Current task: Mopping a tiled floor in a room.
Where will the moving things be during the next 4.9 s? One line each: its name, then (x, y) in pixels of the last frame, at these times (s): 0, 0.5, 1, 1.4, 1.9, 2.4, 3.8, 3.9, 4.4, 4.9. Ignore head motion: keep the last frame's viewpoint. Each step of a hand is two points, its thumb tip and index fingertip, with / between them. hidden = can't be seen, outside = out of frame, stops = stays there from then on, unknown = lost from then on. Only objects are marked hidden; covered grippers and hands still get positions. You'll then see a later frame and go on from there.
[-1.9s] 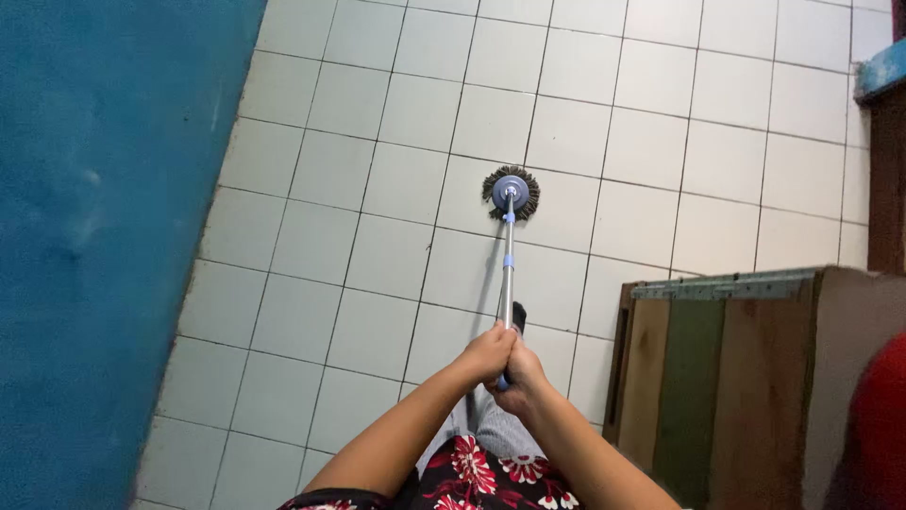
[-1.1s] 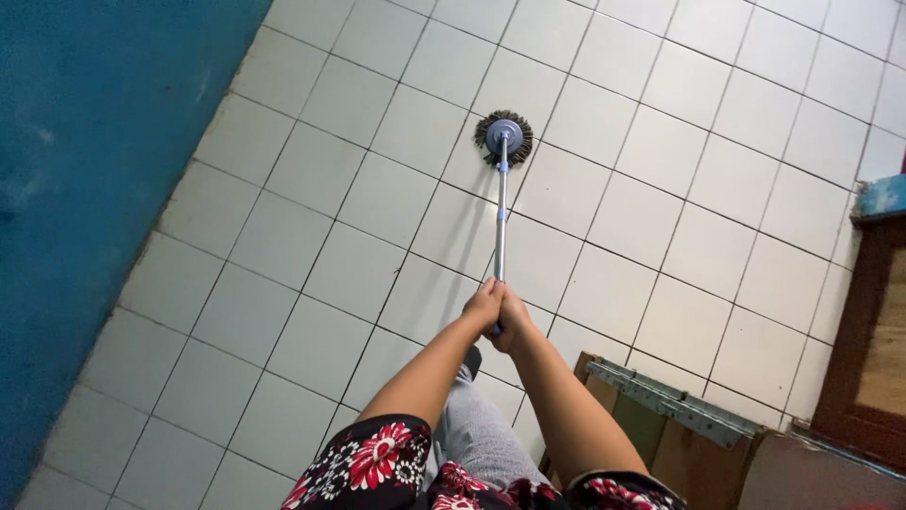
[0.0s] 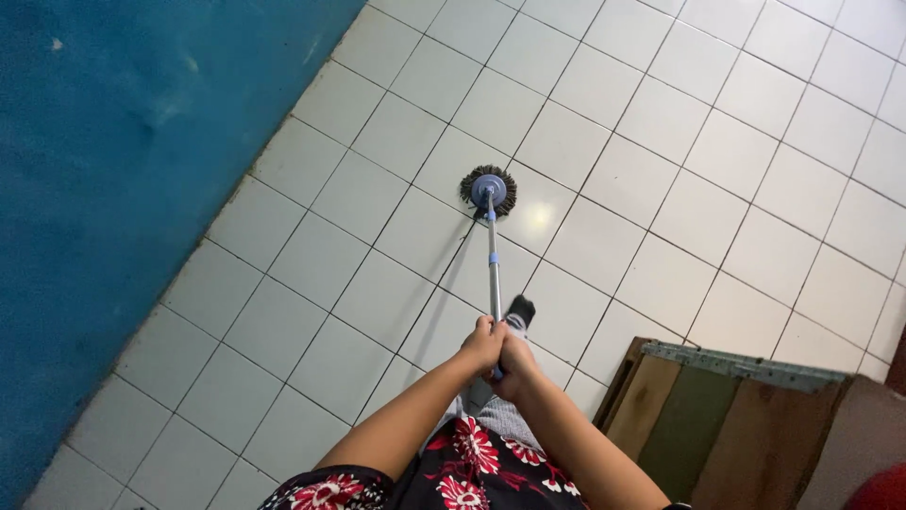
round-headed mop with purple and metal handle: (493, 245) (504, 193) (526, 227) (540, 235) (479, 222) (449, 199) (429, 202) (413, 197) (399, 197) (456, 243)
left hand: (504, 322)/(493, 320) (535, 262)/(519, 263) (585, 285)/(559, 289) (614, 298)/(585, 300) (533, 280)/(520, 281) (512, 259)/(498, 258) (508, 245)/(492, 253) (484, 238)/(471, 243) (469, 244)/(459, 246) (547, 282)/(533, 289)
right hand: (496, 326)/(482, 337) (528, 262)/(516, 270) (570, 293)/(560, 301) (607, 307)/(600, 322) (526, 285)/(526, 303) (502, 260)/(498, 278) (504, 245)/(505, 260) (481, 239)/(481, 252) (464, 240)/(455, 245) (543, 285)/(545, 303)

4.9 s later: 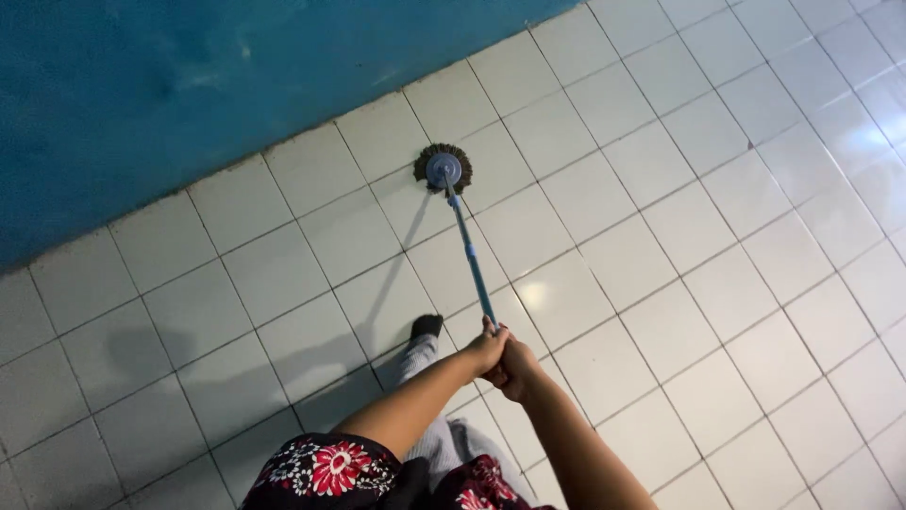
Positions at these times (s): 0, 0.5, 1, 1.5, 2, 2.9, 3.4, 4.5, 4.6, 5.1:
round-headed mop with purple and metal handle: (464, 234) (475, 294) (400, 222) (379, 186) (389, 229) (525, 435) (510, 461) outside outside outside
left hand: (506, 325)/(491, 321) (535, 385)/(502, 374) (432, 304)/(425, 298) (402, 262)/(399, 259) (433, 314)/(415, 309) outside/(473, 498) outside/(438, 500) outside outside outside
right hand: (503, 325)/(492, 340) (532, 390)/(517, 410) (427, 306)/(422, 298) (398, 263)/(400, 255) (430, 310)/(416, 319) outside outside outside outside outside

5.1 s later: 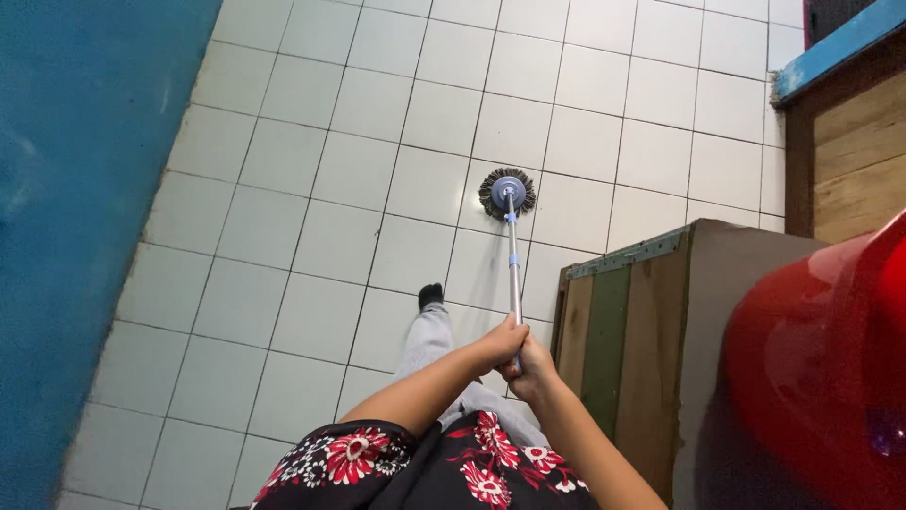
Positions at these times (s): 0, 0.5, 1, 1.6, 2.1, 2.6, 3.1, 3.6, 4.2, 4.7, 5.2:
round-headed mop with purple and metal handle: (512, 248) (528, 195) (506, 119) (408, 73) (395, 94) (345, 106) (307, 114) (333, 89) (324, 123) (261, 143) (284, 117)
left hand: (525, 328)/(526, 327) (541, 261)/(540, 269) (530, 184)/(533, 189) (472, 121)/(471, 130) (483, 102)/(482, 121) (430, 98)/(430, 118) (388, 110)/(388, 126) (421, 74)/(420, 98) (414, 97)/(413, 116) (342, 124)/(344, 141) (355, 97)/(351, 123)
right hand: (516, 325)/(507, 338) (534, 261)/(524, 270) (525, 178)/(519, 195) (463, 107)/(457, 121) (474, 88)/(470, 107) (434, 100)/(438, 120) (387, 109)/(385, 123) (421, 75)/(427, 85) (406, 91)/(399, 106) (336, 125)/(340, 133) (359, 103)/(361, 108)

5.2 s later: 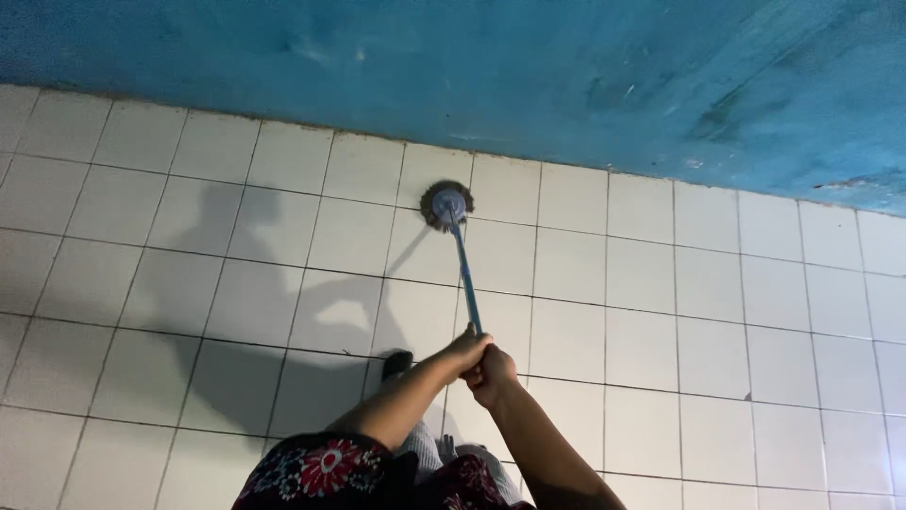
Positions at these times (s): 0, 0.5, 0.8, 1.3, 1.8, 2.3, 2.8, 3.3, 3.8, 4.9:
round-headed mop with purple and metal handle: (463, 259) (527, 300) (513, 271) (477, 220) (490, 265) (535, 302) (503, 246) (505, 221) (536, 291) (512, 234)
left hand: (491, 338)/(471, 323) (566, 380)/(537, 365) (544, 360)/(511, 346) (497, 304)/(476, 289) (521, 370)/(490, 343) (579, 398)/(537, 372) (536, 336)/(501, 321) (535, 300)/(504, 286) (576, 385)/(538, 357) (542, 313)/(512, 295)
right hand: (484, 343)/(477, 349) (551, 390)/(546, 397) (525, 369)/(521, 376) (489, 310)/(481, 315) (505, 374)/(496, 380) (561, 407)/(557, 411) (521, 345)/(516, 348) (520, 304)/(516, 309) (558, 391)/(553, 396) (526, 319)/(524, 322)

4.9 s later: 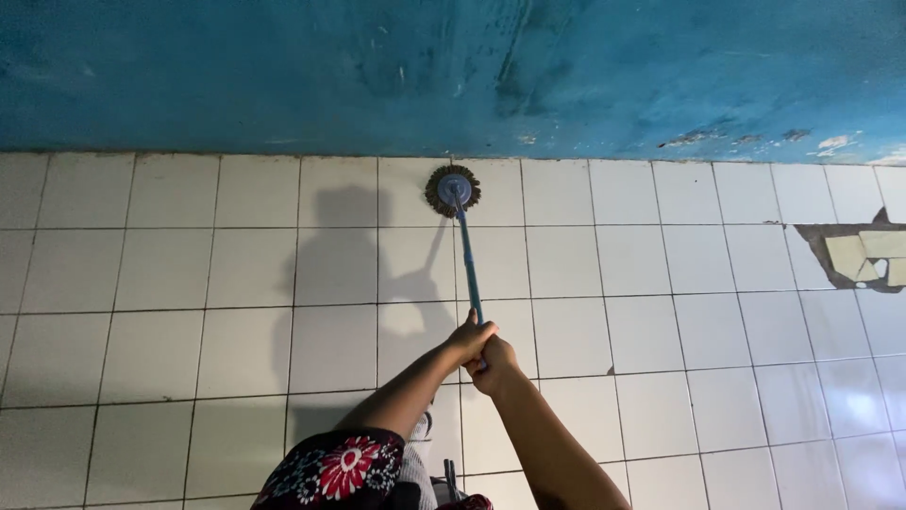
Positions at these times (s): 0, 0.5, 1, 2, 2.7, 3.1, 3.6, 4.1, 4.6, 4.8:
round-headed mop with purple and metal handle: (466, 245) (489, 281) (530, 356) (452, 255) (482, 279) (481, 339) (486, 317) (472, 267) (460, 338) (452, 377)
left hand: (496, 329)/(469, 307) (525, 376)/(492, 346) (563, 441)/(525, 411) (454, 387)/(452, 355) (492, 393)/(483, 377) (504, 473)/(477, 421) (516, 451)/(508, 409) (504, 383)/(493, 364) (501, 464)/(482, 437) outside/(488, 485)
right hand: (480, 335)/(477, 338) (509, 377)/(504, 385) (549, 446)/(543, 459) (440, 385)/(441, 368) (493, 349)/(488, 366) (497, 415)/(487, 424) (509, 406)/(502, 395) (475, 352)/(469, 351) (485, 416)/(479, 408) (480, 451)/(474, 465)

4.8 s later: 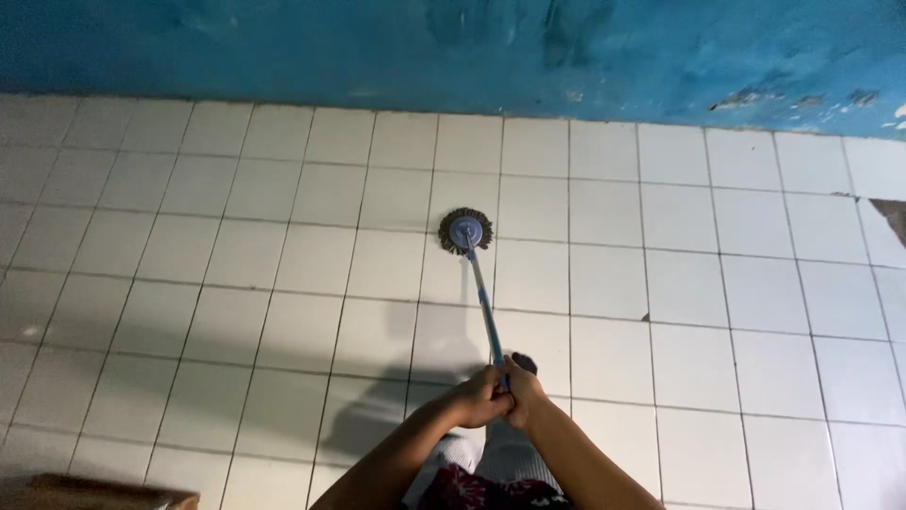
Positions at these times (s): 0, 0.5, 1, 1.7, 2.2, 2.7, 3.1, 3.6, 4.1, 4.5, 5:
round-headed mop with purple and metal handle: (480, 282) (464, 264) (478, 212) (444, 262) (407, 271) (388, 214) (387, 219) (358, 284) (337, 301) (352, 287) (416, 315)
left hand: (511, 403)/(509, 384) (494, 386)/(497, 367) (516, 300)/(505, 301) (476, 373)/(462, 363) (457, 382)/(444, 361) (439, 300)/(436, 288) (441, 308)/(436, 304) (428, 393)/(417, 363) (408, 410)/(394, 383) (416, 381)/(406, 370) (481, 442)/(471, 414)
right hand: (504, 360)/(497, 371) (491, 347)/(481, 346) (498, 285)/(496, 281) (468, 334)/(462, 336) (446, 342)/(442, 337) (425, 281)/(422, 274) (426, 288)/(421, 282) (420, 351)/(411, 368) (395, 370)/(389, 384) (402, 350)/(408, 361) (471, 398)/(468, 410)

